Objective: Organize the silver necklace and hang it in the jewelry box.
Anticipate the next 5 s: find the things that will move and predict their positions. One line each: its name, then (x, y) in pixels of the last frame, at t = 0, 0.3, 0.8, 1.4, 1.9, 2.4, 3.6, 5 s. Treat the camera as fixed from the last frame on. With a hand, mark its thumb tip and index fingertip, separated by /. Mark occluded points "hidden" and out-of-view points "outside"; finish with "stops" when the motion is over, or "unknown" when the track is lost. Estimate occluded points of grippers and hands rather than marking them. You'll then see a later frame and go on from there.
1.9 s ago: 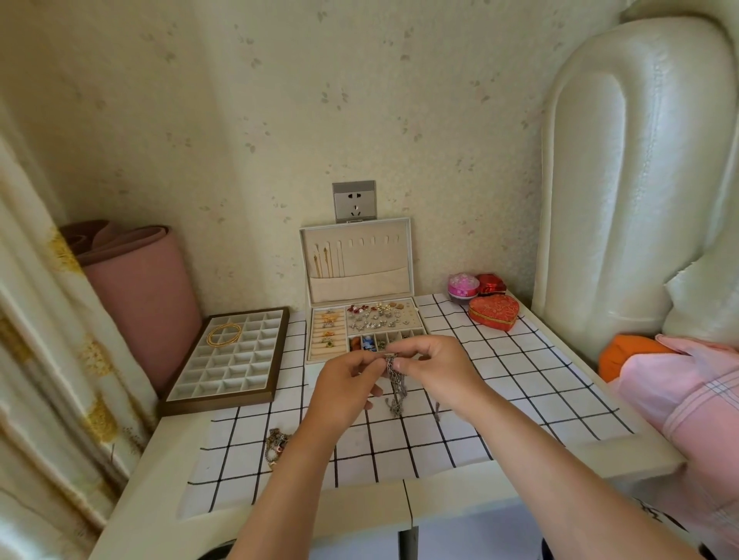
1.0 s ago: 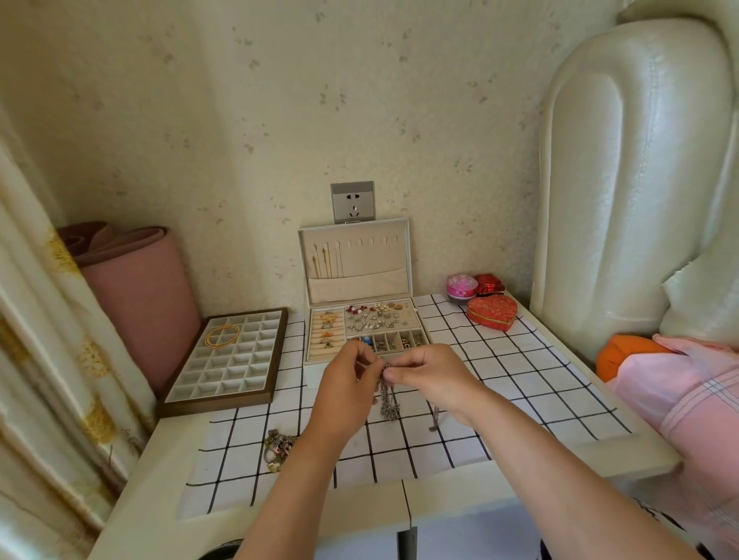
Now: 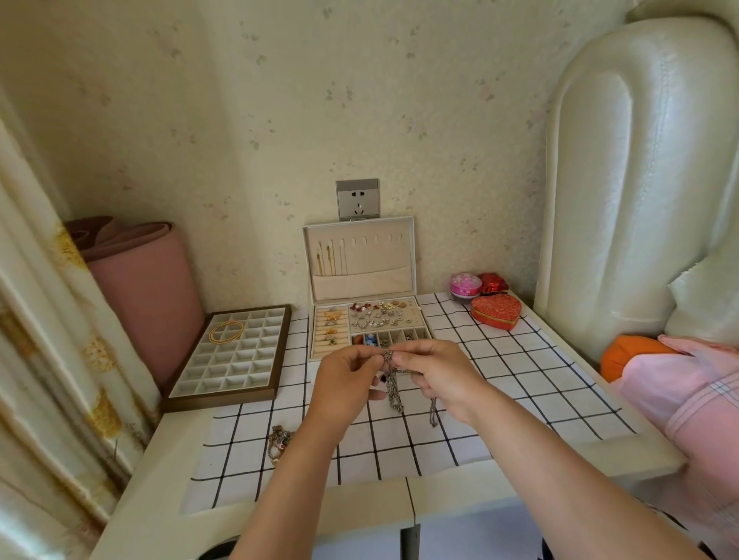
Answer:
tangled silver necklace: (393, 384) (390, 389) (393, 394) (394, 415) (388, 389) (369, 373) (383, 411) (394, 433)
left hand: (379, 358)/(388, 353) (371, 361)/(385, 354) (391, 361)/(396, 367) (389, 396)/(390, 402) (371, 367)/(388, 353) (331, 357)/(348, 368) (365, 394)/(369, 381) (391, 431)/(385, 437)
right hand: (393, 359)/(388, 352) (390, 364)/(383, 366) (394, 353)/(389, 363) (394, 377)/(402, 394) (406, 338)/(406, 351) (435, 355)/(429, 356) (461, 394)/(457, 393) (415, 419)/(406, 412)

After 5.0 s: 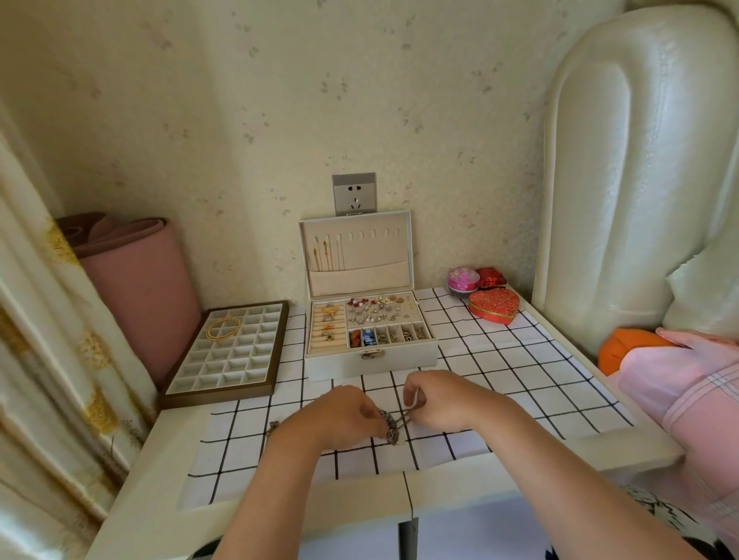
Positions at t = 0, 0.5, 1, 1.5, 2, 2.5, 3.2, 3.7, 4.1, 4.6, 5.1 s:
tangled silver necklace: (391, 427) (388, 416) (386, 409) (387, 412) (389, 387) (393, 386) (398, 376) (402, 373) (396, 384) (383, 407) (400, 401)
left hand: (389, 426)/(383, 432) (382, 389)/(390, 397) (363, 357)/(373, 358) (381, 381)/(380, 375) (378, 371)/(381, 356) (385, 363)/(382, 352) (346, 377)/(372, 373) (356, 361)/(356, 372) (365, 358)/(365, 354) (347, 382)/(344, 385) (399, 406)/(398, 398)
right hand: (412, 414)/(403, 407) (404, 413)/(402, 422) (402, 363)/(396, 371) (402, 373)/(391, 383) (399, 384)/(387, 377) (395, 366)/(394, 374) (420, 325)/(437, 334) (421, 326)/(444, 352) (426, 328)/(446, 346) (416, 358)/(427, 370) (412, 350)/(416, 366)

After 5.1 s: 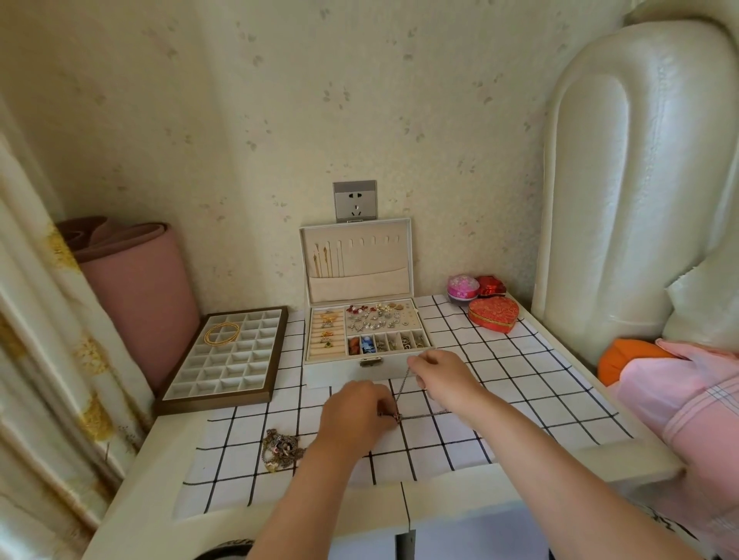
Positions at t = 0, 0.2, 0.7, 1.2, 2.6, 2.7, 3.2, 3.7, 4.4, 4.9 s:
tangled silver necklace: (398, 410) (397, 409) (377, 399) (395, 423) (382, 402) (385, 410) (380, 389) (379, 385) (389, 398) (385, 382)
left hand: (397, 415)/(396, 406) (394, 404)/(393, 403) (367, 368)/(379, 378) (376, 370)/(378, 374) (385, 381)/(384, 375) (393, 385)/(390, 380) (365, 357)/(381, 362) (373, 344)/(394, 355) (375, 354)/(377, 370) (371, 373)/(376, 373)
right hand: (411, 358)/(415, 375) (418, 359)/(421, 376) (388, 388)/(386, 389) (394, 379)/(395, 383) (395, 376)/(398, 389) (394, 373)/(395, 383) (394, 374)/(393, 381) (404, 342)/(398, 358) (394, 356)/(407, 362) (393, 374)/(407, 363)

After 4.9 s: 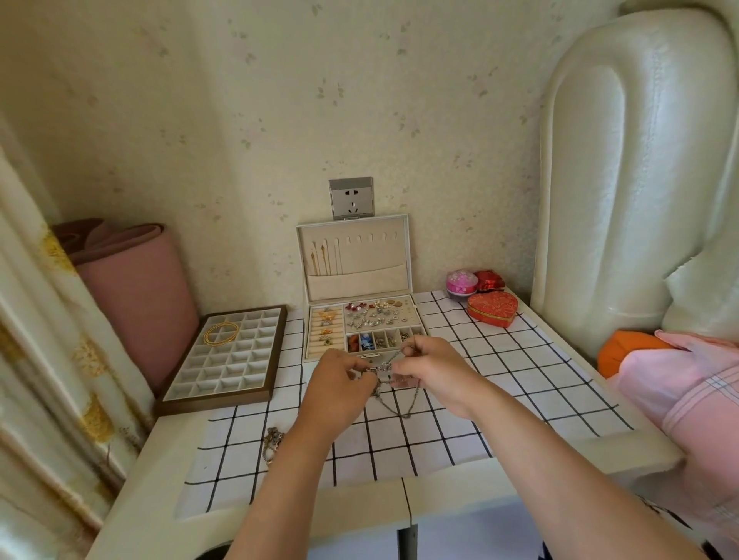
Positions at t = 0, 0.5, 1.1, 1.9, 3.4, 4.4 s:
tangled silver necklace: (385, 379) (382, 383) (371, 389) (374, 398) (386, 411) (385, 430)
left hand: (371, 369)/(375, 370) (356, 364)/(367, 376) (357, 345)/(361, 346) (348, 366)/(359, 372) (388, 413)/(385, 403) (373, 413)/(374, 411)
right hand: (392, 370)/(405, 359) (401, 375)/(398, 355) (406, 375)/(402, 358) (454, 315)/(430, 336) (393, 419)/(387, 411) (383, 412)/(383, 416)

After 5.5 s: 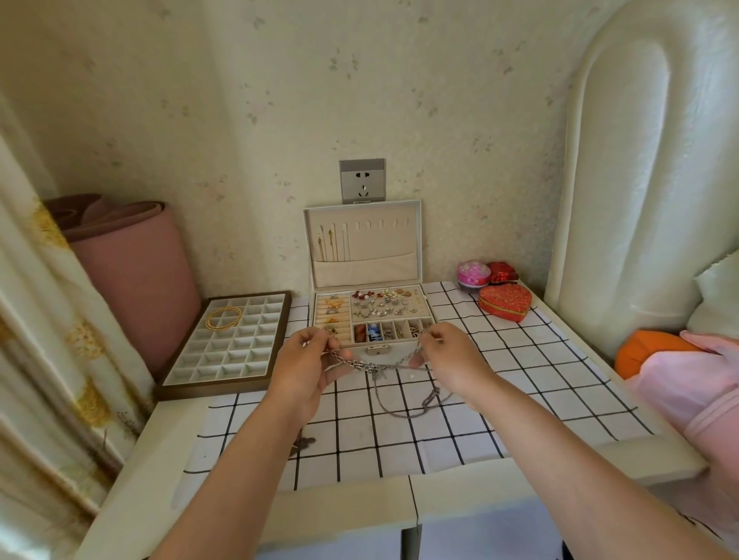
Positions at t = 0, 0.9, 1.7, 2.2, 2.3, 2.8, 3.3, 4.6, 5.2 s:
tangled silver necklace: (379, 371) (380, 402) (392, 368) (391, 381) (393, 387) (386, 381) (395, 383) (368, 382) (365, 369)
left hand: (324, 333)/(333, 337) (377, 394)/(387, 381) (355, 356)/(364, 371) (364, 353)/(368, 364) (356, 347)/(358, 360) (372, 360)/(377, 368) (381, 357)/(380, 366) (361, 334)/(374, 350) (346, 338)/(359, 349)
right hand: (424, 333)/(415, 340) (381, 393)/(377, 389) (403, 346)/(393, 350) (423, 374)/(427, 367) (426, 383)/(424, 382) (391, 380)/(385, 379) (410, 380)/(413, 372) (383, 365)/(386, 369) (413, 362)/(415, 377)

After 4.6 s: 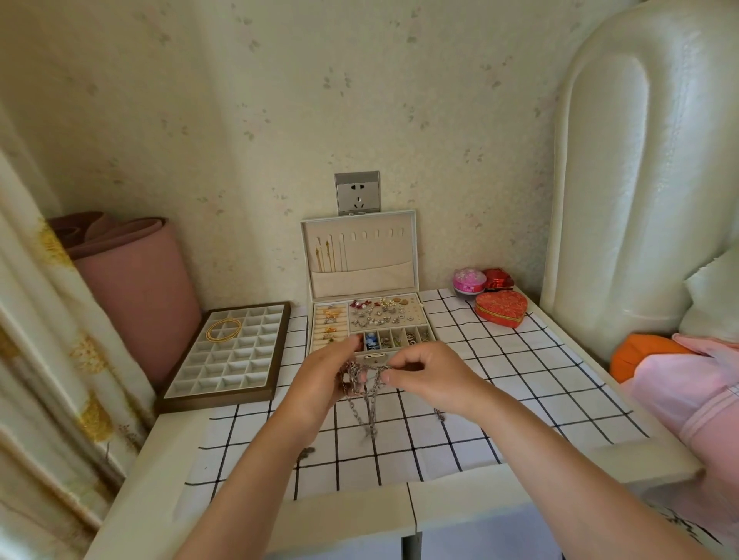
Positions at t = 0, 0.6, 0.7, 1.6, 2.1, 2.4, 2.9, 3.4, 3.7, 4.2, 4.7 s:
tangled silver necklace: (365, 390) (362, 377) (364, 376) (355, 404) (359, 421) (353, 427) (358, 425) (363, 425) (359, 427) (356, 428) (368, 407)
left hand: (358, 343)/(370, 359) (343, 348)/(356, 359) (342, 346)/(348, 356) (338, 339)/(357, 357) (365, 358)/(375, 377) (356, 361)/(368, 383) (362, 369)/(372, 386) (370, 370)/(381, 380) (369, 361)/(377, 376) (361, 369)/(376, 380) (356, 347)/(365, 358)
right hand: (380, 374)/(382, 378) (409, 370)/(412, 385) (404, 378)/(405, 390) (428, 381)/(416, 385) (367, 381)/(359, 382) (382, 358)/(373, 360) (392, 355)/(391, 375) (395, 370)/(388, 380) (388, 368)/(388, 374) (381, 375)/(381, 374) (407, 362)/(400, 367)

